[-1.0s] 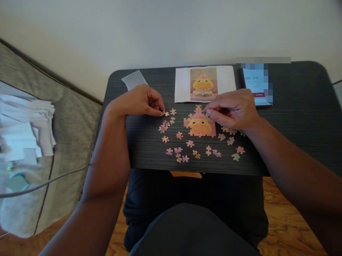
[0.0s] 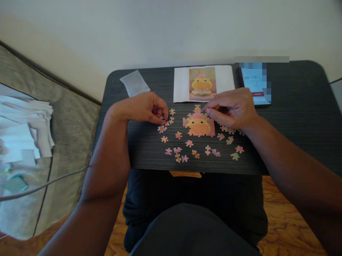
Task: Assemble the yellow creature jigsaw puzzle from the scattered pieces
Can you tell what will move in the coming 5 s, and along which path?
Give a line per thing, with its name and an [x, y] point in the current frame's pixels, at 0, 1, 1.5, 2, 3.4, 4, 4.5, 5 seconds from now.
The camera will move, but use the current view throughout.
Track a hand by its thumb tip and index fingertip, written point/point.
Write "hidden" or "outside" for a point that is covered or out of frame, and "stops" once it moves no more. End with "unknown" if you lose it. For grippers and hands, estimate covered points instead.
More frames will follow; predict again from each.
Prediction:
pale pink patterned puzzle piece: [166, 123] [173, 121] [188, 121] [190, 119] [204, 137] [206, 137] [209, 138] [209, 138]
left hand: [166, 124]/[165, 122] [177, 122]/[172, 122] [192, 124]/[186, 122] [192, 126]/[188, 118] [197, 139]/[194, 142] [200, 139]/[194, 141] [205, 140]/[196, 143] [208, 144]/[200, 144]
right hand: [207, 113]/[205, 115] [203, 116]/[201, 117] [194, 126]/[192, 121] [196, 123]/[195, 120] [208, 114]/[204, 116] [220, 138]/[218, 139] [213, 142]/[213, 147] [212, 141]/[212, 147]

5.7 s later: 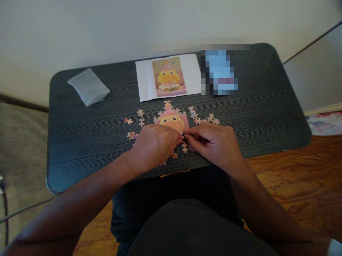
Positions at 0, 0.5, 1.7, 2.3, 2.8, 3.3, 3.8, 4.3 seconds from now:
pale pink patterned puzzle piece: [182, 133] [181, 134] [180, 134] [179, 133] [178, 131] [177, 129] [187, 140] [200, 139]
left hand: [181, 139]/[173, 142] [179, 139]/[170, 144] [179, 138]/[172, 143] [180, 140]/[175, 146] [174, 128]/[170, 137] [177, 128]/[174, 132] [187, 152]/[183, 154] [166, 118]/[160, 126]
right hand: [188, 137]/[185, 136] [189, 139]/[185, 138] [191, 137]/[184, 132] [189, 137]/[184, 133] [191, 137]/[183, 132] [199, 131]/[193, 126] [188, 145]/[189, 136] [202, 141]/[200, 140]

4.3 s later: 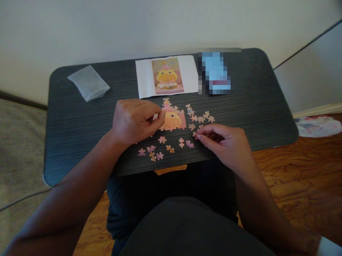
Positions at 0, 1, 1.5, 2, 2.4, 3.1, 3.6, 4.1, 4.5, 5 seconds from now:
pink puzzle piece: [162, 139] [162, 139] [162, 139] [162, 139] [162, 139] [162, 140] [166, 142] [176, 134] stops
left hand: [164, 113]/[158, 121] [144, 93]/[138, 98] [141, 88]/[137, 96] [142, 91]/[137, 97] [143, 91]/[137, 97] [143, 90]/[137, 95] [145, 88]/[137, 95] [145, 88]/[137, 94] [144, 88]/[138, 94] [142, 89]/[138, 94]
right hand: [198, 137]/[196, 135] [175, 153]/[173, 146] [182, 149]/[179, 145] [182, 119]/[179, 120] [167, 145]/[167, 138] [166, 142]/[166, 139] [172, 141]/[170, 141] [184, 131]/[179, 135] [186, 136]/[185, 133] [182, 136]/[184, 132]

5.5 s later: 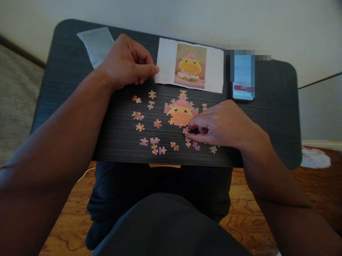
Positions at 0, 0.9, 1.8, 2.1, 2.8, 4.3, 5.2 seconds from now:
right hand: [189, 133]/[195, 131] [192, 134]/[193, 132] [192, 136]/[189, 134] [193, 135]/[191, 133] [193, 135]/[193, 133] [192, 134]/[193, 134] [202, 122]/[201, 127]

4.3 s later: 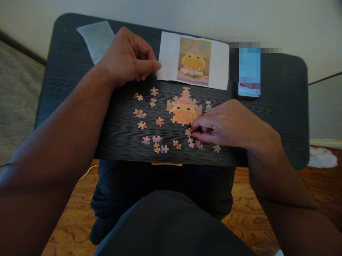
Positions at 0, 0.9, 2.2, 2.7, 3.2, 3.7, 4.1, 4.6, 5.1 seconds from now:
peach and yellow puzzle piece: [142, 125] [142, 125] [142, 125] [142, 125] [143, 126] [153, 128] [183, 123] [190, 123] [192, 123]
left hand: [163, 66]/[157, 73] [164, 67]/[156, 73] [144, 102]/[144, 98] [135, 128]/[144, 121] [139, 128]/[141, 126] [155, 128]/[152, 130] [188, 127]/[186, 122] [194, 126]/[189, 125] [195, 126]/[191, 125]
right hand: [195, 132]/[196, 133] [206, 120]/[204, 125] [218, 105]/[218, 107] [217, 101]/[217, 104] [216, 102]/[217, 106] [210, 107]/[212, 111] [201, 135]/[196, 139] [198, 127]/[195, 124] [195, 128]/[196, 122]

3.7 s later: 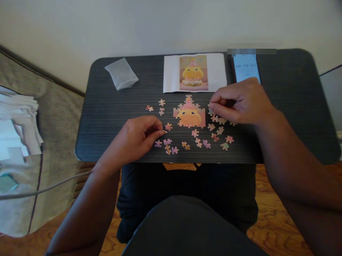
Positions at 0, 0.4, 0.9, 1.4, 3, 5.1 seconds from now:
peach and yellow puzzle piece: [164, 132] [188, 125] [195, 124] [196, 124] stops
left hand: [165, 132]/[162, 134] [193, 128]/[190, 124] [198, 127]/[194, 126] [199, 127]/[195, 126] [197, 133]/[195, 136] [200, 138]/[200, 132]
right hand: [211, 109]/[214, 112] [206, 135]/[203, 139] [202, 127]/[200, 126] [200, 128]/[201, 124] [202, 129]/[200, 128] [207, 124]/[201, 128]

